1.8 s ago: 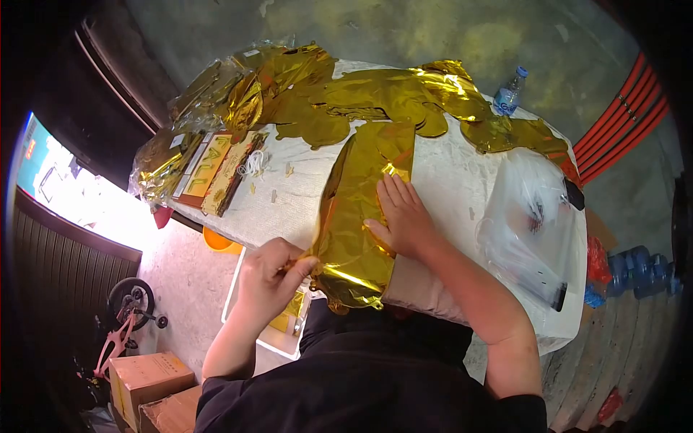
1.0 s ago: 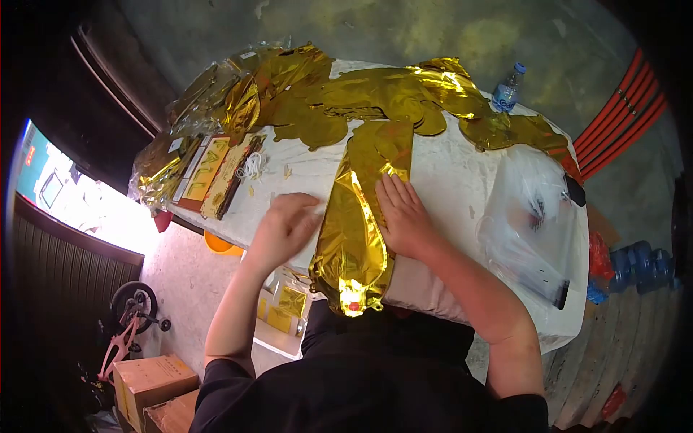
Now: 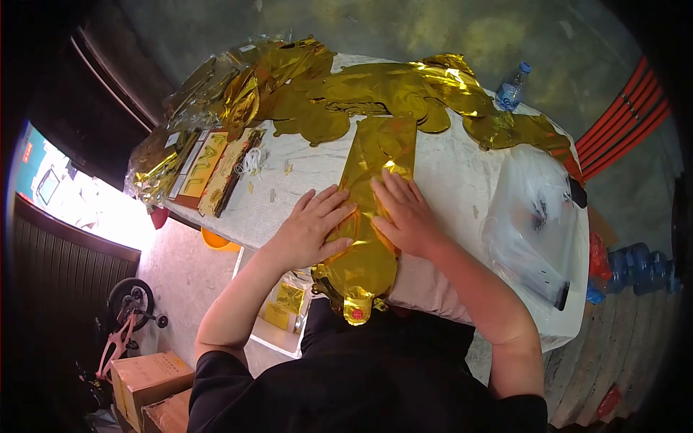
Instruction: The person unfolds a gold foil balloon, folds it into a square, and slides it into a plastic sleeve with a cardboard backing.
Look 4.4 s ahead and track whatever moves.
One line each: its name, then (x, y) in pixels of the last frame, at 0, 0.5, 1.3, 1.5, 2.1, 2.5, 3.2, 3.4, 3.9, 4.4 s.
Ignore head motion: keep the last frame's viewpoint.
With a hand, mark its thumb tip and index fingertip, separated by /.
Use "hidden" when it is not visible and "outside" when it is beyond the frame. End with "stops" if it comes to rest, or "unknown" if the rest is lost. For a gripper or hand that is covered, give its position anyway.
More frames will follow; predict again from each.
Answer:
gold foil balloon: (367, 214) (365, 215) (371, 232) (373, 234) (375, 231) (375, 237) (375, 186) (373, 185) (369, 182) (368, 179)
left hand: (347, 242)/(353, 203) (319, 252)/(328, 227) (330, 277)/(342, 258) (337, 263)/(348, 248) (335, 253)/(351, 245) (334, 245)/(346, 235) (349, 213)/(349, 209) (350, 214)/(349, 195) (345, 216)/(342, 187) (354, 226)/(351, 218)

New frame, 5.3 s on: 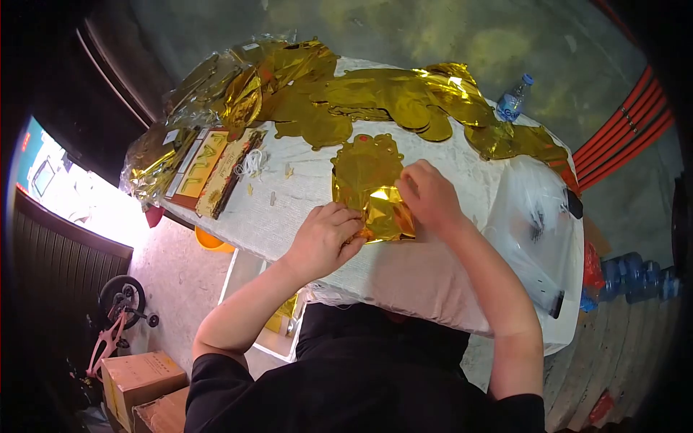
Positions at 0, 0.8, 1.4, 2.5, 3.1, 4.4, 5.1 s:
left hand: (359, 241)/(359, 228) (324, 214)/(331, 204) (334, 220)/(329, 211) (343, 197)/(334, 167) (326, 186)/(325, 181) (339, 188)/(341, 170) (348, 190)/(340, 178)
right hand: (400, 184)/(410, 184) (382, 231)/(387, 191) (383, 228)/(386, 187) (382, 230)/(387, 188) (381, 230)/(387, 188) (381, 230)/(387, 187) (380, 202)/(382, 174)

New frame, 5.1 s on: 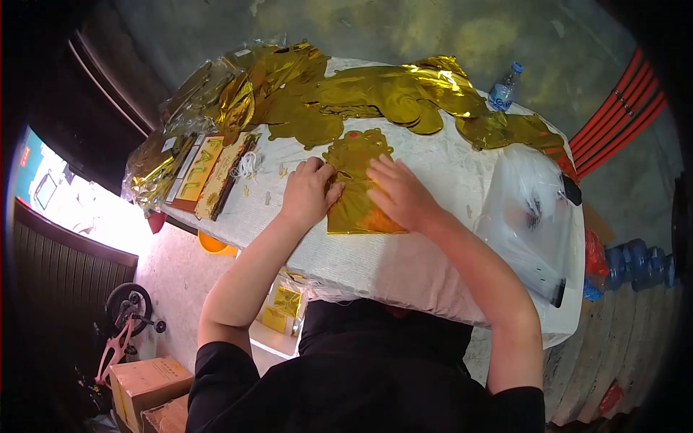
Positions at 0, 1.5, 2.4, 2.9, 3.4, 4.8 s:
gold foil balloon: (360, 184) (357, 184) (374, 211) (376, 235) (379, 240) hidden
left hand: (340, 186)/(331, 175) (334, 171)/(322, 169) (346, 187)/(347, 175) (337, 204)/(341, 194) (356, 262)/(365, 228) (321, 221)/(327, 212)
right hand: (372, 196)/(372, 169) (359, 211)/(363, 173) (401, 193)/(402, 193) (410, 210)/(408, 204) (403, 216)/(406, 216) unknown

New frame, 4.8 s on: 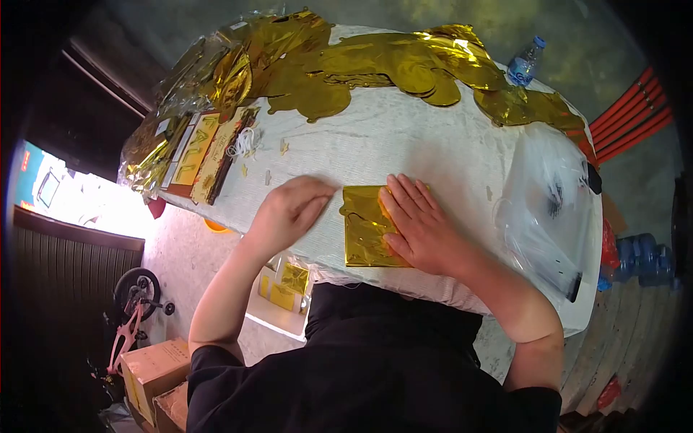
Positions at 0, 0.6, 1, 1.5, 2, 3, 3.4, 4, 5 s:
left hand: (326, 204)/(333, 193) (345, 207)/(353, 197) (347, 209)/(352, 200) (353, 199)/(353, 192) (339, 207)/(351, 193) (351, 212)/(348, 205) (348, 205)/(354, 194) (352, 205)/(356, 195) (336, 238)/(353, 208)

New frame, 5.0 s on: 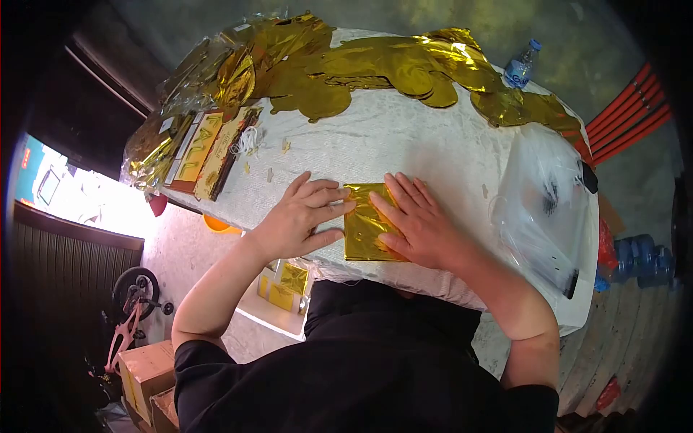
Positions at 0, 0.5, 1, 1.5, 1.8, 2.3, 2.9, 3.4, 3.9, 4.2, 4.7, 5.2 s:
gold foil balloon: (375, 222) (381, 223) (391, 222) (384, 224) (383, 246) (384, 251) (386, 147) (427, 152) (427, 159) (428, 163) stops
cardboard backing card: (221, 153) (221, 153) (221, 153) (221, 153) (221, 153) (221, 153) (221, 153) (221, 153) (221, 153) (221, 153) (234, 136) (222, 131)
left hand: (336, 233)/(352, 204) (340, 235)/(350, 207) (343, 241)/(354, 205) (344, 243)/(354, 205) (348, 280)/(355, 232) (349, 262)/(356, 238) (369, 194)/(371, 196) (409, 193)/(406, 201) (415, 208)/(417, 212) (348, 196)/(349, 190) (230, 163)/(227, 158) (212, 151)/(211, 152)
right hand: (384, 236)/(376, 194) (384, 234)/(379, 191) (456, 163)/(429, 153) (397, 226)/(392, 186) (399, 251)/(392, 209) (400, 258)/(393, 215) (439, 200)/(428, 184) (432, 203)/(429, 195) (429, 209)/(428, 202) (432, 211)/(433, 205) stops

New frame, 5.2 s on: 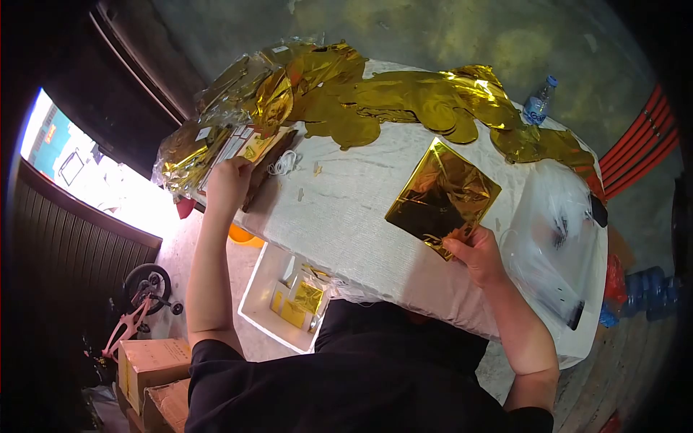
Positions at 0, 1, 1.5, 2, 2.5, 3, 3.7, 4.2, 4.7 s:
gold foil balloon: (443, 197) (487, 177) (477, 180) (471, 183) (468, 184) (469, 183) (475, 179) (413, 215) (403, 221)
cardboard backing card: (260, 148) (385, 225) (397, 233) stops
white ribbon coil: (286, 162) (286, 162) (290, 160) (286, 163) (292, 166) (281, 157) (406, 227) hidden hidden
left hand: (249, 165)/(247, 166) (343, 209)/(332, 208) (296, 160)/(292, 155) (296, 161)/(295, 160) (291, 168)/(287, 159) (276, 153)/(278, 152) (393, 229)/(405, 222) (335, 218)/(343, 206) (380, 234)/(389, 216)
right hand: (446, 242)/(449, 236) (480, 216)/(481, 214) (472, 223)/(470, 217) (467, 225)/(467, 221) (465, 226)/(465, 221) (466, 226)/(466, 222) (470, 225)/(469, 217) (433, 254)/(431, 251) (416, 250)/(416, 239)

